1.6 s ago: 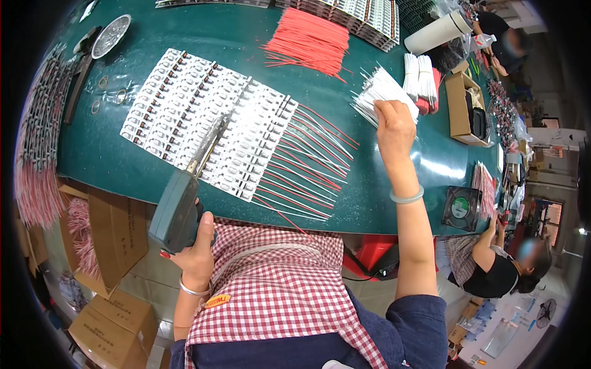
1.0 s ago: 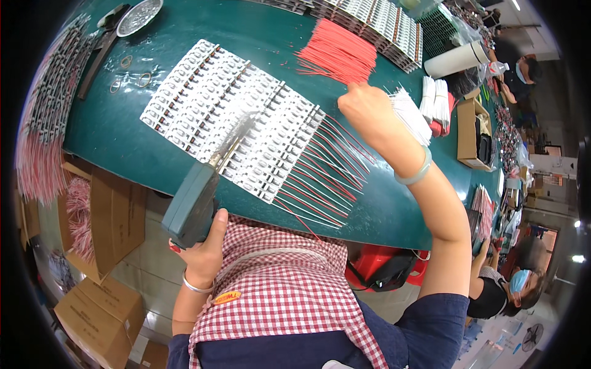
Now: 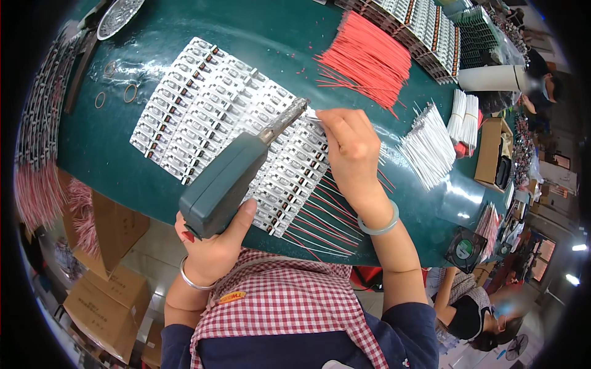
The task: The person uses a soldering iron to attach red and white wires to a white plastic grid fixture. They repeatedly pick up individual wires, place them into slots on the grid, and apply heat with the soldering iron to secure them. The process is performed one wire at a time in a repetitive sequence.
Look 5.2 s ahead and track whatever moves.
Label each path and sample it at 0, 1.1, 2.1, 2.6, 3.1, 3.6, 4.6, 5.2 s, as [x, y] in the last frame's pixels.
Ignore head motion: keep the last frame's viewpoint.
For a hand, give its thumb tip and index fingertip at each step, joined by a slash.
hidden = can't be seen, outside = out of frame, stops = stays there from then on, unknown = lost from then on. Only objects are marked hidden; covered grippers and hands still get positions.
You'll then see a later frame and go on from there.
dark green soldering gun: [235, 170] [236, 169] [241, 169] [241, 176] [249, 176] [234, 183] [235, 189] [227, 189]
small bunch of white wires: [313, 114] [311, 116] [312, 118] [308, 121] [308, 121] [309, 120] [302, 131] [306, 123]
left hand: [250, 205]/[238, 188] [251, 200]/[242, 188] [254, 198]/[245, 186] [251, 203]/[244, 194] [252, 203]/[247, 191] [249, 207]/[239, 193] [244, 212]/[237, 201] [243, 213]/[234, 203]
right hand: [326, 122]/[322, 115] [326, 133]/[320, 113] [328, 135]/[322, 115] [324, 138]/[319, 118] [324, 137]/[318, 118] [324, 136]/[319, 117] [317, 146]/[312, 126] [322, 143]/[315, 120]

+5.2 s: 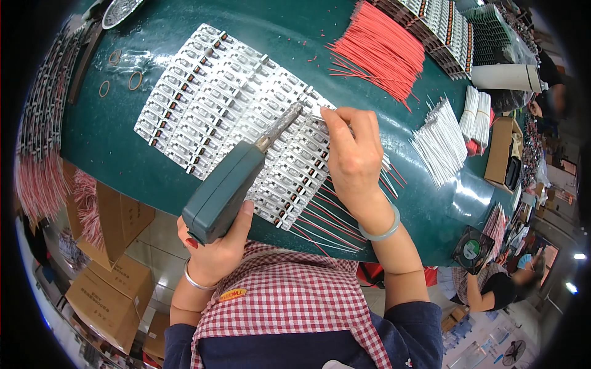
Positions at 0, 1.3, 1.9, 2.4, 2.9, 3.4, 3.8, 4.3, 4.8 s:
dark green soldering gun: [234, 179] [249, 182] [236, 186] [245, 188] [230, 194] [229, 199] [239, 197] [226, 203] [226, 206]
small bunch of white wires: [318, 113] [314, 119] [315, 124] [310, 125] [309, 126] [304, 133] [304, 132] [303, 131] [299, 142]
left hand: [249, 204]/[240, 193] [254, 206]/[248, 196] [248, 210]/[242, 198] [250, 212]/[243, 202] [243, 216]/[236, 204] [241, 222]/[232, 209] [245, 219]/[238, 210] [240, 223]/[232, 211] [238, 228]/[230, 216]
right hand: [333, 133]/[327, 109] [330, 137]/[325, 114] [330, 141]/[326, 119] [324, 143]/[321, 121] [323, 142]/[321, 121] [320, 153]/[315, 129] [319, 152]/[314, 129] [318, 150]/[314, 128] [315, 162]/[310, 139]

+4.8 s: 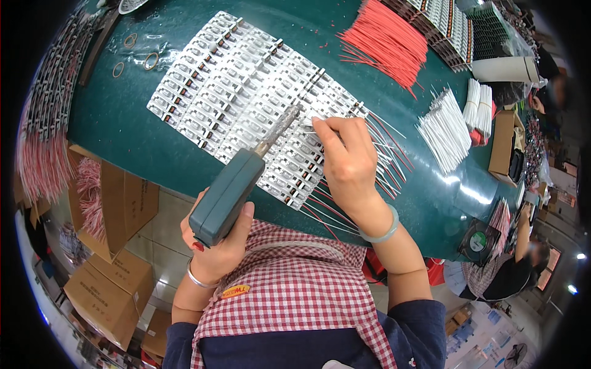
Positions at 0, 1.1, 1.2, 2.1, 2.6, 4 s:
dark green soldering gun: [235, 184] [232, 188] [230, 188] [241, 190] [224, 196] [224, 203]
small bunch of white wires: [310, 123] [309, 121] [309, 121] [303, 129] [303, 128] [298, 137]
left hand: [247, 207]/[239, 194] [245, 210]/[237, 197] [245, 211]/[236, 199] [247, 212]/[239, 204] [240, 216]/[231, 204] [237, 224]/[229, 210]
right hand: [326, 143]/[321, 119] [325, 140]/[319, 118] [326, 140]/[320, 117] [318, 148]/[313, 125] [319, 148]/[313, 126] [312, 153]/[307, 135]

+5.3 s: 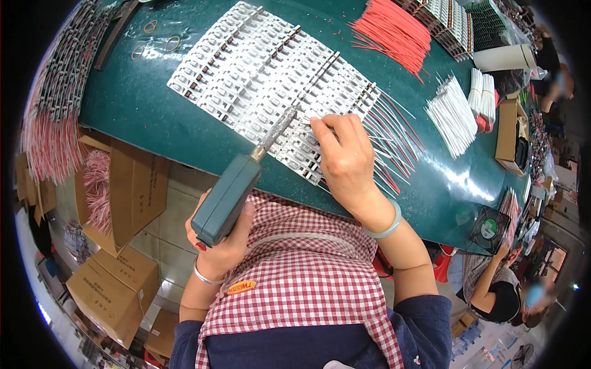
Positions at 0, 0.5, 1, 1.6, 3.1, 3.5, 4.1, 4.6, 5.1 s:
dark green soldering gun: [235, 186] [233, 192] [242, 191] [234, 195] [223, 207] [231, 208] [220, 219] [224, 217] [231, 215]
small bunch of white wires: [308, 122] [304, 128] [304, 128] [304, 129] [299, 140] [294, 145] [293, 144] [287, 152] [288, 151]
left hand: [248, 206]/[241, 193] [245, 212]/[237, 199] [249, 211]/[242, 201] [245, 214]/[236, 200] [239, 223]/[230, 212] [240, 227]/[233, 217] [234, 229]/[227, 219] [235, 231]/[226, 220] [237, 232]/[232, 225]
right hand: [323, 139]/[318, 120] [318, 147]/[312, 127] [317, 147]/[314, 127] [316, 147]/[313, 127] [312, 157]/[306, 138] [307, 161]/[302, 143] [309, 156]/[300, 143] [304, 166]/[295, 152] [303, 160]/[294, 151]

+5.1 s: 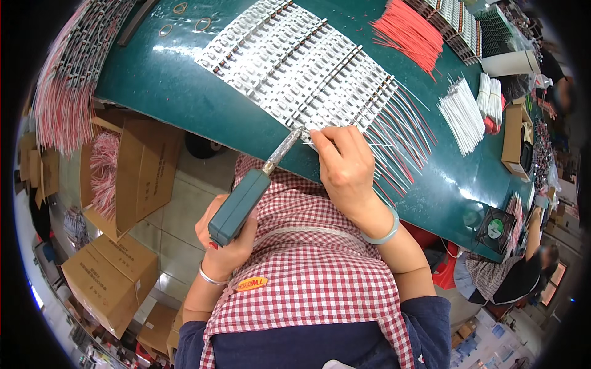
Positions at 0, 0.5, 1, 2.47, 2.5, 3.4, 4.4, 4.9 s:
dark green soldering gun: [247, 195] [237, 201] [239, 204] [214, 188] [213, 187] [198, 172] [183, 127] [175, 110]
left hand: [251, 213]/[247, 205] [247, 216]/[240, 204] [249, 220]/[242, 208] [236, 206]/[225, 195] [232, 205]/[222, 194] [224, 189]/[214, 175] [209, 141]/[200, 124] [198, 128]/[187, 108]
right hand: [323, 144]/[316, 132] [323, 144]/[317, 132] [321, 151]/[314, 139] [362, 164]/[364, 141] [378, 159]/[382, 137] [302, 167]/[308, 144] [327, 167]/[325, 150] [398, 64]/[397, 39]

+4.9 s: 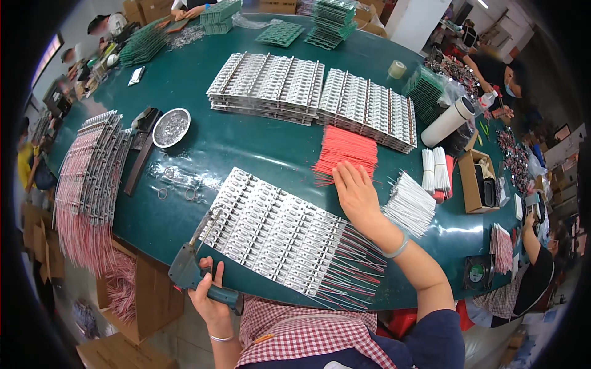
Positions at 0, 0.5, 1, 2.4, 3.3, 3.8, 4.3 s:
dark green soldering gun: [188, 263] [193, 257] [197, 251] [210, 278] [209, 262] [218, 267] [247, 249]
small bunch of red wires: hidden hidden hidden [331, 172] [347, 173] [373, 180] [326, 212]
left hand: [208, 276]/[196, 259] [213, 269]/[195, 251] [218, 260]/[204, 245] [239, 283]/[209, 270] [236, 277]/[211, 252] [239, 288]/[223, 261] [266, 274]/[253, 246]
right hand: [343, 190]/[338, 169] [347, 184]/[343, 164] [346, 181]/[343, 164] [333, 184]/[332, 177] [349, 177]/[346, 174] [345, 203]/[341, 200] [336, 218]/[330, 211]

